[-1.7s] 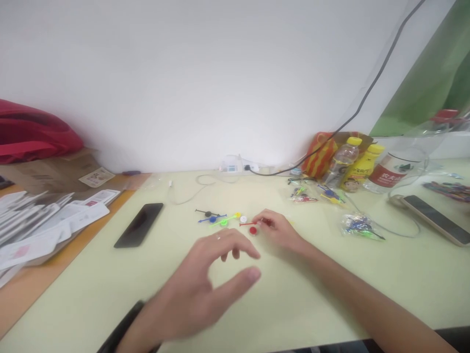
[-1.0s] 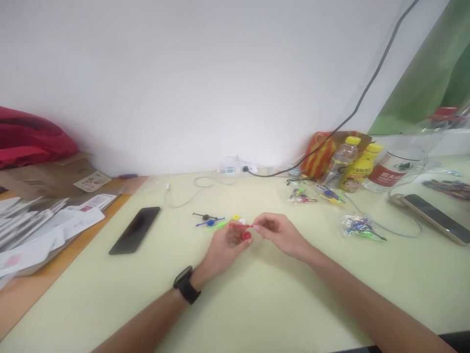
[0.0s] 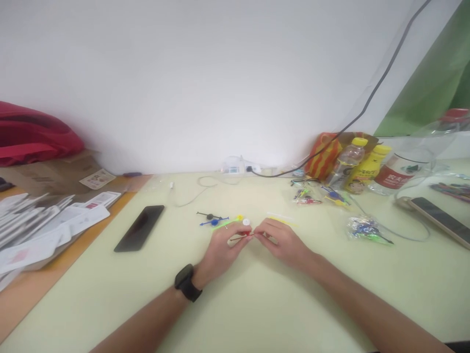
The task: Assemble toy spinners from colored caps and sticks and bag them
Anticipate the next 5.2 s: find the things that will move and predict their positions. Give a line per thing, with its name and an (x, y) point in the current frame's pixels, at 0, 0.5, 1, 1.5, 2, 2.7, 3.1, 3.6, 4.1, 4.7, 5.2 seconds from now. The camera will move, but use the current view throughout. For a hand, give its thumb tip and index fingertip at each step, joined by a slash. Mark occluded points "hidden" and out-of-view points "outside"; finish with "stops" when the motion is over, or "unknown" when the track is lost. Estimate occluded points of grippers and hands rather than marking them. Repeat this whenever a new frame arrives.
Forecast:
red spinner stick: (242, 236) (253, 232) (250, 233) (251, 236) (254, 239) (252, 234) stops
right hand: (259, 236)/(256, 240) (259, 231)/(256, 234) (262, 229)/(258, 207) (260, 227)/(270, 238) (254, 235)/(259, 235) (264, 226)/(262, 226) (259, 231)/(265, 233) (258, 232)/(256, 224) (262, 229)/(261, 223) (257, 234)/(261, 233) (263, 225)/(259, 216)

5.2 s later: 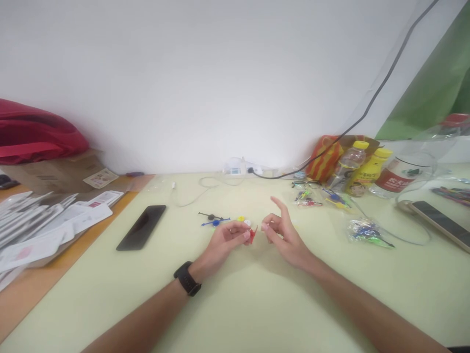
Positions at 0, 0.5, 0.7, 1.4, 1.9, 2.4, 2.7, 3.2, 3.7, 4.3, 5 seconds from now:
red spinner cap: (252, 234) (252, 234) (252, 235) (231, 209) (241, 234) (232, 231) (230, 227) (228, 221) stops
red spinner stick: (254, 235) (254, 236) (254, 236) (232, 209) (239, 239) (233, 231) (232, 218) (228, 220) stops
yellow spinner cap: (242, 220) (242, 220) (242, 220) (242, 220) (242, 220) (249, 223) (251, 233) (249, 243) (250, 238) stops
yellow spinner stick: hidden hidden hidden (281, 222) (281, 222) (281, 222) (281, 222) (281, 222) (281, 219) (279, 224) (258, 227)
white spinner cap: (248, 223) (248, 223) (248, 223) hidden hidden (256, 225) (260, 234) (264, 224) stops
left hand: (251, 234)/(253, 232) (251, 235)/(253, 231) (252, 236)/(254, 234) (227, 208)/(231, 208) (241, 238)/(243, 241) (233, 230)/(243, 228) (237, 230)/(244, 222) (252, 247)/(253, 245) (258, 246)/(255, 239) (257, 244)/(255, 238) (258, 243)/(256, 235)
right hand: (265, 226)/(261, 217) (258, 233)/(262, 236) (257, 236)/(258, 234) (254, 243)/(244, 225) (254, 239)/(245, 221) (253, 235)/(246, 215) (260, 239)/(247, 225) (283, 224)/(281, 225) (290, 222)/(289, 230) (289, 229)/(292, 233) (269, 231)/(266, 226)

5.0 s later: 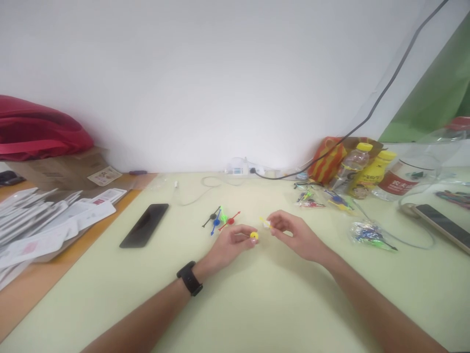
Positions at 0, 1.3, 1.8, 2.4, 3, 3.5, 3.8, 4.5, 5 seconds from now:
yellow spinner stick: (265, 225) (250, 235) (256, 245) (257, 240) (256, 241) (260, 237) (263, 244) (259, 237) (257, 244)
left hand: (260, 243)/(259, 235) (256, 239)/(254, 236) (255, 239)/(258, 238) (252, 234)/(253, 230) (254, 235)/(252, 232) stops
right hand: (272, 231)/(269, 226) (262, 240)/(261, 243) (267, 232)/(264, 232) (271, 230)/(267, 209) (269, 230)/(270, 236) (261, 241)/(264, 239) (263, 236)/(261, 233) (267, 235)/(281, 256) (261, 240)/(265, 243)

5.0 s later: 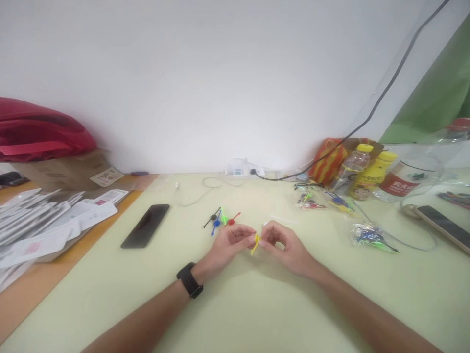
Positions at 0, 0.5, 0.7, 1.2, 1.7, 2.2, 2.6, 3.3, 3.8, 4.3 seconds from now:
yellow spinner cap: (256, 238) (255, 237) (255, 236) (257, 239) (255, 235) (255, 235) (255, 235) (250, 228) (248, 225) (248, 224)
yellow spinner stick: (255, 246) (258, 244) (257, 242) (257, 249) (255, 243) (256, 238) (256, 238) (252, 230) (250, 227) (249, 226)
left hand: (255, 240)/(257, 236) (253, 237)/(256, 234) (253, 236)/(254, 233) (256, 241)/(258, 237) (254, 237)/(255, 234) (253, 236)/(254, 233) (253, 236)/(255, 233) (249, 229)/(251, 226) (245, 225)/(249, 223) (244, 224)/(248, 221)
right hand: (261, 242)/(265, 244) (270, 233)/(266, 219) (269, 231)/(282, 256) (260, 242)/(264, 243) (268, 232)/(276, 253) (268, 233)/(279, 254) (267, 232)/(272, 240) (292, 222)/(288, 222) (289, 221)/(284, 222) (278, 223)/(274, 220)

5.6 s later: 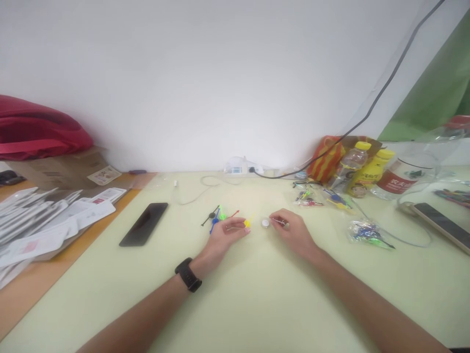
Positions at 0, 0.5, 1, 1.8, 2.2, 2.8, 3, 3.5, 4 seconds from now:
yellow spinner cap: (247, 224) (244, 226) (242, 211) stops
yellow spinner stick: (248, 226) (248, 224) (245, 210) stops
white spinner cap: (265, 223) (265, 223) (258, 236) (255, 243) (251, 234) (252, 236) (251, 239) (255, 238) (253, 233)
white spinner stick: (275, 220) (272, 219) (258, 227) (253, 226) (245, 235) (248, 239) (247, 242) (255, 244) (254, 242)
left hand: (251, 230)/(247, 223) (243, 229)/(248, 222) (251, 243)/(254, 230) (258, 247)/(259, 245) (257, 240)/(259, 233) (255, 242)/(258, 238) (253, 242)/(254, 240) (254, 238)/(256, 236) (252, 234)/(253, 230)
right hand: (273, 221)/(270, 223) (274, 220)/(268, 222) (266, 232)/(259, 235) (266, 225)/(258, 226) (259, 235)/(255, 232) (259, 240)/(259, 243) (259, 241)/(259, 246) (263, 232)/(261, 226) (268, 227)/(268, 239)

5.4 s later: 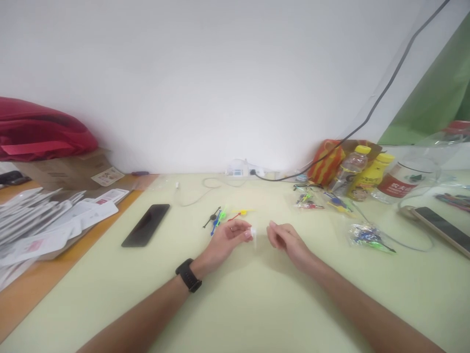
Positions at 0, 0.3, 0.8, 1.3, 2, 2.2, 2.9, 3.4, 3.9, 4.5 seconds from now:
red spinner cap: (231, 220) (231, 220) (231, 220) (231, 220) (231, 220) (231, 220) (242, 230) (250, 238) stops
yellow spinner cap: (244, 213) (244, 213) (244, 213) (244, 213) (244, 213) (244, 213) (244, 213) (244, 213) (244, 213) (257, 225)
yellow spinner stick: (247, 212) (247, 212) (247, 212) (247, 212) (247, 212) (247, 212) (247, 212) (247, 212) (247, 212) (254, 224)
white spinner cap: (253, 232) (256, 237) (254, 236) (254, 235) (256, 238) (255, 240) (253, 240) (253, 245) (257, 248) (257, 248)
white spinner stick: (256, 239) (258, 245) (256, 244) (257, 241) (258, 240) (257, 241) (251, 241) (254, 245) (257, 249) (257, 249)
black toy spinner: (213, 218) (213, 218) (213, 218) (213, 218) (213, 218) (213, 218) hidden hidden (245, 235) (244, 235)
blue toy spinner: (216, 223) (216, 223) (216, 223) (216, 223) (216, 223) (216, 223) hidden hidden (238, 241) (237, 242)
green toy spinner: (223, 217) (223, 217) (223, 217) (223, 217) (223, 217) (223, 217) (223, 217) (238, 225) (254, 234) (252, 237)
left hand: (252, 233)/(252, 230) (256, 238)/(256, 235) (254, 236)/(255, 234) (254, 236)/(255, 234) (257, 239)/(255, 237) (258, 244)/(256, 243) (232, 220)/(227, 206) (252, 254)/(263, 231) (256, 262)/(255, 220) (257, 254)/(255, 221)
right hand: (269, 224)/(279, 249) (257, 239)/(262, 238) (268, 233)/(275, 206) (263, 234)/(271, 243) (268, 224)/(271, 228) (268, 225)/(270, 229) (265, 244)/(259, 241) (264, 237)/(256, 239) (263, 230)/(256, 218) (261, 223)/(258, 231)

